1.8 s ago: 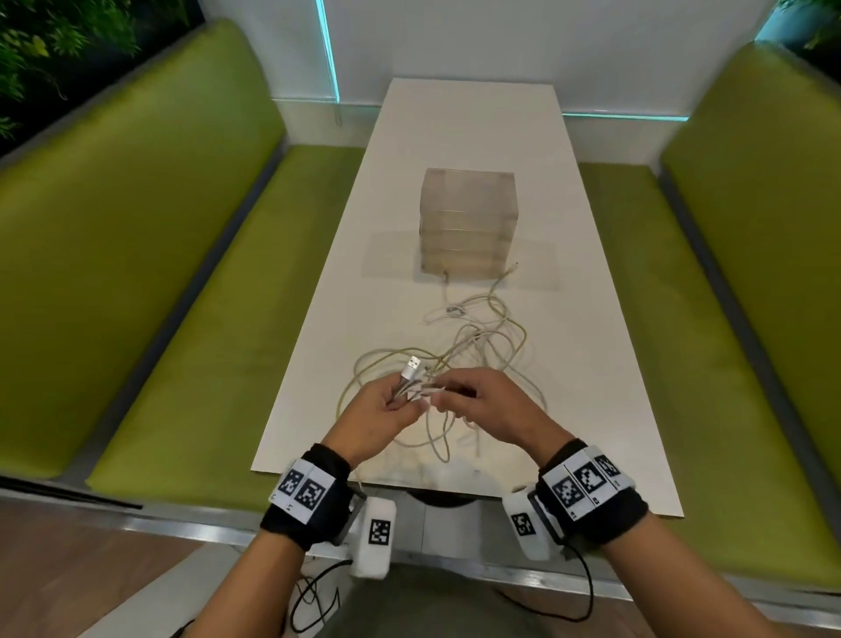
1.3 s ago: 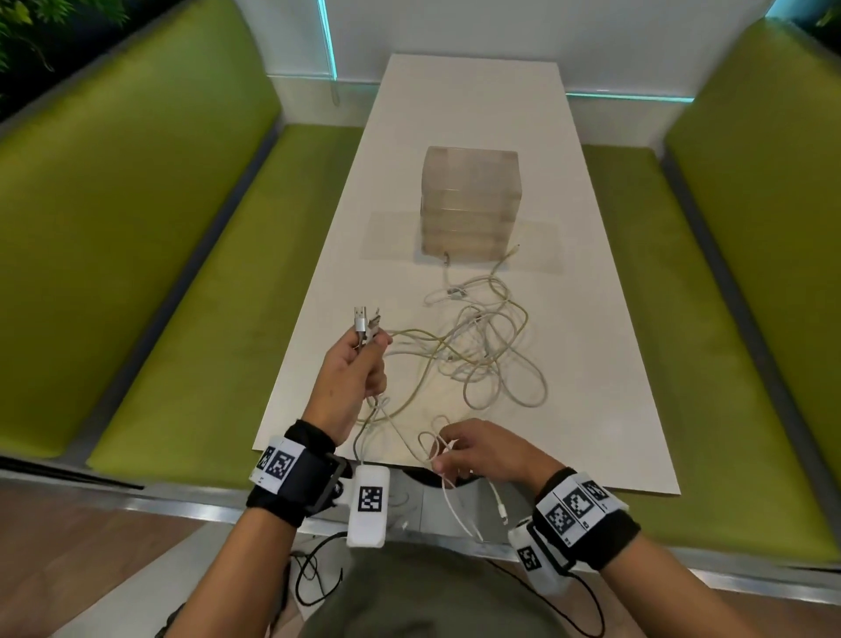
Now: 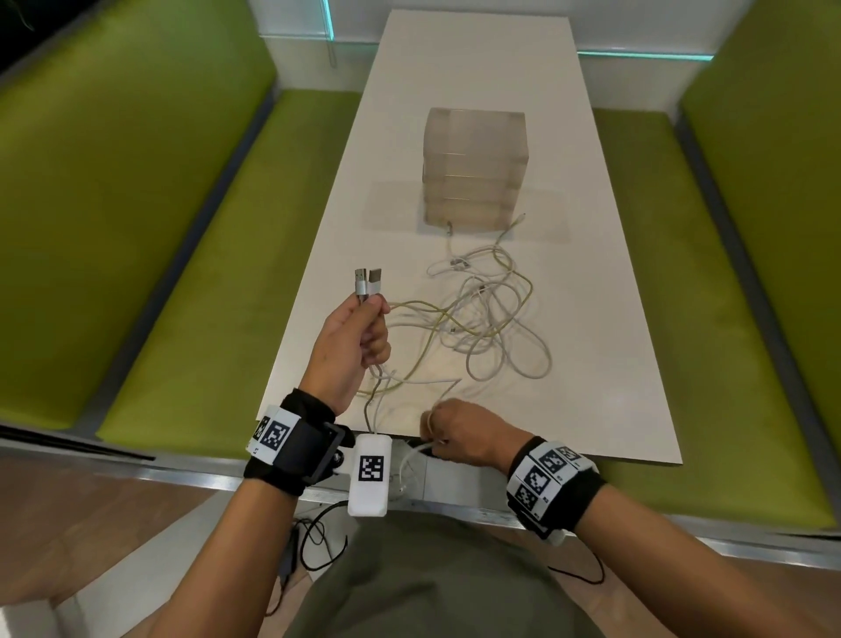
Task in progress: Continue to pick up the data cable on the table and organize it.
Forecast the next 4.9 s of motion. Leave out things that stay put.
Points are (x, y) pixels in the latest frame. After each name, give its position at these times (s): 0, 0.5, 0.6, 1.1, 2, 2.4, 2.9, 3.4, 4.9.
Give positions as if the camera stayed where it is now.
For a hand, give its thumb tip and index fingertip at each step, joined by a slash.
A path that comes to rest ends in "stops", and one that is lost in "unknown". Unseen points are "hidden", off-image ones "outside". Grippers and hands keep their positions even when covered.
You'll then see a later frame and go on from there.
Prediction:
bundle of USB cables: (368, 292) (330, 310) (321, 317) (301, 323) (346, 283) (296, 289) (372, 294) (374, 298) (329, 288)
light grey data cable: (484, 322) (484, 322) (484, 322) (375, 326) (365, 324) (390, 300) (400, 296) (404, 297) (402, 268)
left hand: (373, 302)/(384, 315) (340, 315)/(347, 327) (338, 322)/(336, 332) (313, 320)/(334, 328) (358, 282)/(369, 295) (306, 280)/(323, 294) (390, 287)/(406, 297) (391, 295)/(400, 298) (355, 284)/(363, 288)
right hand: (433, 449)/(427, 430) (452, 394)/(433, 384) (437, 370)/(416, 369) (406, 341)/(397, 343) (419, 373)/(404, 357) (459, 317)/(459, 334) (425, 339)/(430, 352) (436, 335)/(438, 345) (491, 298)/(483, 312)

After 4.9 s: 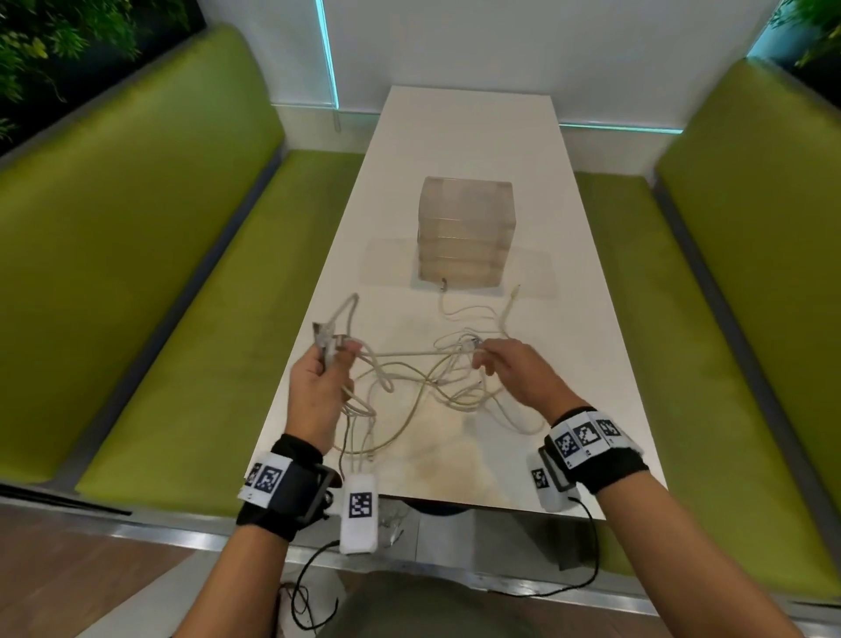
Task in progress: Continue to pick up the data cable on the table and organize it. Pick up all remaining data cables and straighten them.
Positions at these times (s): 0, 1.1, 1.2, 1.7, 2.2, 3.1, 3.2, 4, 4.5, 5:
bundle of USB cables: (326, 349) (388, 389) (404, 402) (362, 380) (349, 367) (339, 356) (339, 355) (389, 365) (402, 373) (390, 370)
light grey data cable: (394, 354) (428, 367) (443, 386) (441, 470) (416, 468) (405, 485) (405, 483) (407, 468) (418, 462) (418, 454)
yellow data cable: (427, 381) (427, 381) (427, 381) (427, 381) (427, 381) (427, 381) (427, 381) (455, 465) (458, 482) (437, 445)
left hand: (351, 345)/(358, 348) (412, 391)/(413, 398) (423, 414)/(419, 424) (397, 398)/(392, 366) (356, 362)/(369, 382) (342, 350)/(358, 371) (343, 349)/(358, 370) (400, 364)/(408, 375) (412, 370)/(426, 378) (407, 372)/(420, 372)
right hand: (482, 357)/(475, 371) (455, 386)/(443, 346) (445, 412)/(427, 363) (453, 448)/(446, 458) (448, 554)/(420, 507) (422, 509)/(418, 504) (433, 505)/(426, 507) (543, 433)/(569, 440) (529, 405)/(525, 388) (439, 413)/(442, 417)

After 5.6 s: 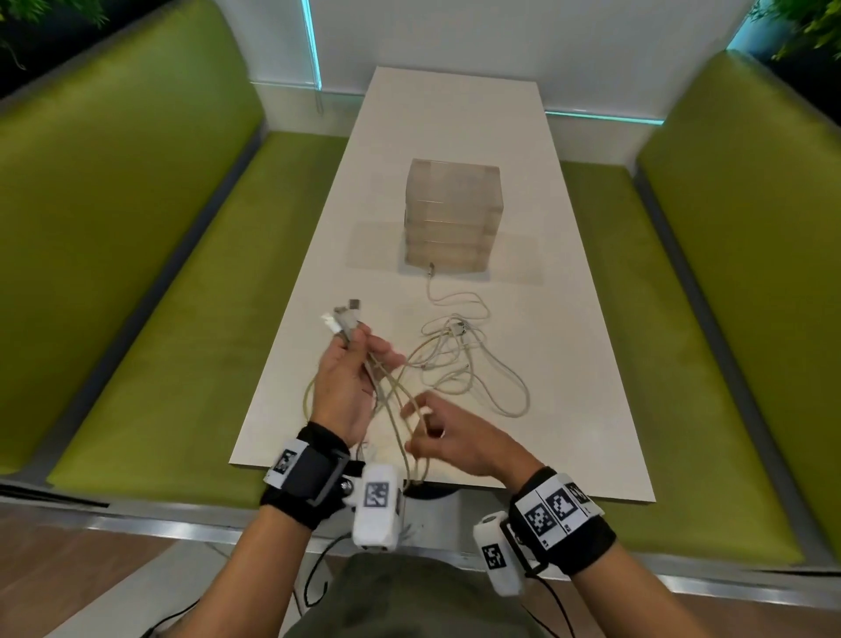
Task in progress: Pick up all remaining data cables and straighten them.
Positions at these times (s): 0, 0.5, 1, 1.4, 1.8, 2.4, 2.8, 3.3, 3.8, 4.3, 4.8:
bundle of USB cables: (348, 335) (313, 333) (372, 344) (236, 307) (366, 349) (235, 330) (388, 340) (305, 326) (407, 386) (373, 357) (374, 354)
yellow data cable: (410, 408) (386, 381) (384, 387) (337, 343) (405, 381) (320, 328) (420, 390) (363, 314) (415, 449) (425, 409) (417, 427)
left hand: (357, 331)/(370, 331) (321, 328)/(334, 336) (382, 334)/(397, 345) (234, 291)/(271, 305) (393, 345)/(389, 359) (256, 307)/(266, 318) (417, 345)/(403, 352) (334, 315)/(332, 342) (423, 410)/(425, 415) (404, 358)/(395, 368) (396, 343)/(397, 361)
right hand: (406, 439)/(404, 423) (462, 360)/(453, 366) (396, 370)/(401, 387) (440, 369)/(434, 381) (382, 348)/(388, 373) (470, 331)/(464, 343) (417, 328)/(406, 335) (475, 287)/(470, 293) (418, 407)/(403, 396) (408, 413)/(404, 404) (413, 409)/(408, 399)

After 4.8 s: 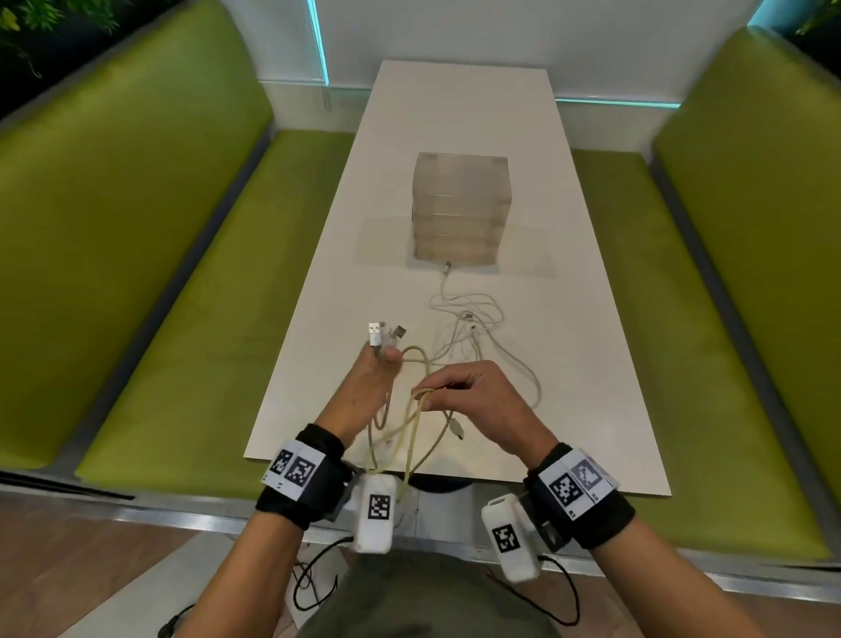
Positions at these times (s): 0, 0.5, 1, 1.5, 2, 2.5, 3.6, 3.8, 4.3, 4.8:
bundle of USB cables: (381, 349) (341, 328) (353, 330) (361, 333) (364, 338) (371, 340) (391, 345) (390, 344) (384, 347) (374, 342)
yellow data cable: (418, 421) (425, 433) (413, 440) (384, 427) (383, 421) (388, 426) (402, 423) (405, 423) (409, 420) (402, 421)
white data cable: (480, 353) (480, 353) (480, 353) (460, 367) (465, 368) (458, 370) (453, 361) (444, 373) (448, 352) (437, 357)
left hand: (403, 337)/(405, 356) (363, 328)/(359, 332) (374, 344)/(369, 343) (373, 332)/(381, 344) (374, 338)/(389, 349) (381, 340)/(394, 352) (401, 340)/(419, 347) (401, 344)/(421, 347) (391, 339)/(411, 336) (379, 332)/(392, 337)
right hand: (421, 403)/(416, 393) (441, 480)/(441, 473) (449, 500)/(435, 496) (484, 376)/(477, 363) (471, 388)/(474, 389) (447, 380)/(475, 391) (457, 365)/(456, 357) (422, 392)/(419, 385) (418, 377)/(416, 374) (406, 390)/(415, 407)

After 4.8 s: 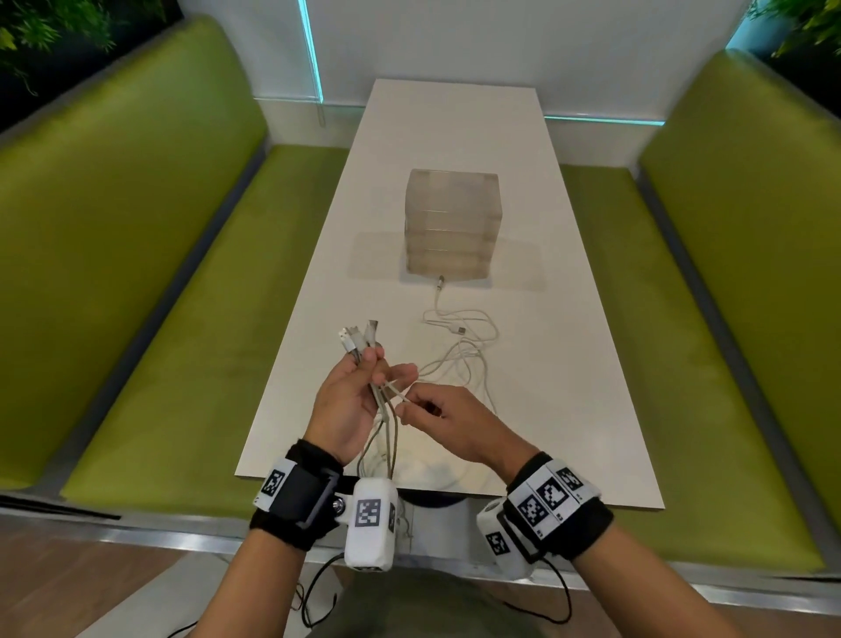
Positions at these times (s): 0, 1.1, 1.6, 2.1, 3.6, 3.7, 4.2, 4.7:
bundle of USB cables: (367, 358) (397, 371) (339, 358) (374, 355) (337, 342) (322, 342) (388, 355) (395, 380)
white data cable: (427, 375) (448, 372) (429, 340) (425, 351) (396, 339) (397, 338) (423, 344) (427, 422)
left hand: (371, 348)/(385, 353) (424, 382)/(428, 375) (356, 352)/(366, 344) (396, 346)/(392, 360) (360, 332)/(359, 337) (344, 331)/(343, 335) (410, 352)/(401, 366) (417, 396)/(410, 405)
right hand: (398, 405)/(407, 423) (428, 363)/(447, 356) (474, 323)/(466, 333) (441, 352)/(446, 349) (464, 344)/(464, 342) (483, 341)/(480, 339) (434, 336)/(417, 311) (425, 383)/(407, 358)

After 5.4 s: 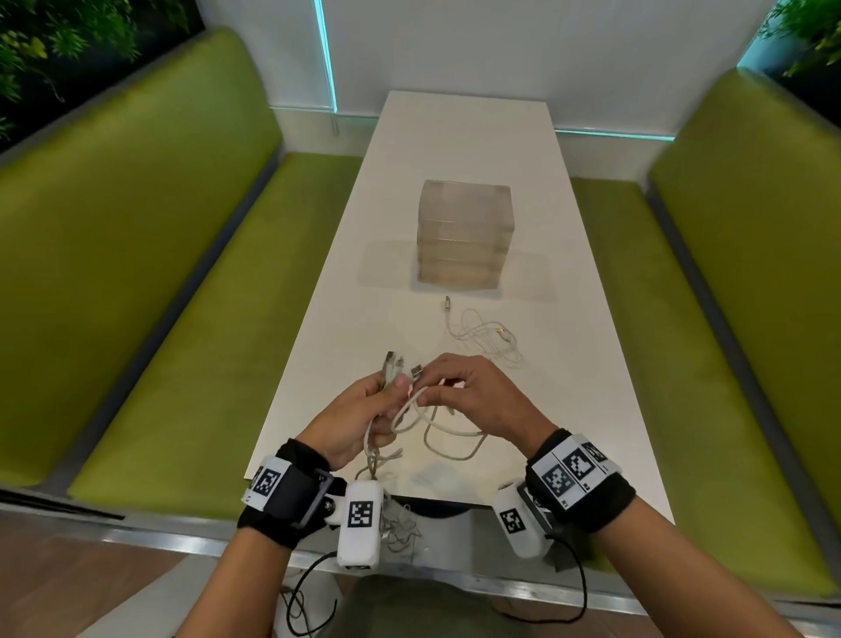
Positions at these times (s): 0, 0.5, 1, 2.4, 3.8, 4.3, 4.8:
bundle of USB cables: (392, 384) (365, 366) (365, 367) (386, 364) (276, 338) (406, 354) (385, 355)
white data cable: (434, 421) (428, 485) (417, 482) (434, 448) (366, 427) hidden hidden
thin white data cable: (486, 337) (486, 337) (486, 337) (497, 357) (463, 342) (463, 365) (449, 353)
left hand: (409, 368)/(407, 389) (381, 352)/(374, 374) (384, 359)/(375, 376) (398, 356)/(411, 370) (271, 307)/(290, 316) (432, 344)/(431, 357) (408, 350)/(401, 360)
right hand: (413, 400)/(412, 395) (429, 503)/(431, 495) (444, 545)/(438, 536) (490, 376)/(491, 377) (498, 354)/(499, 363) (445, 340)/(439, 349) (457, 361)/(459, 364)

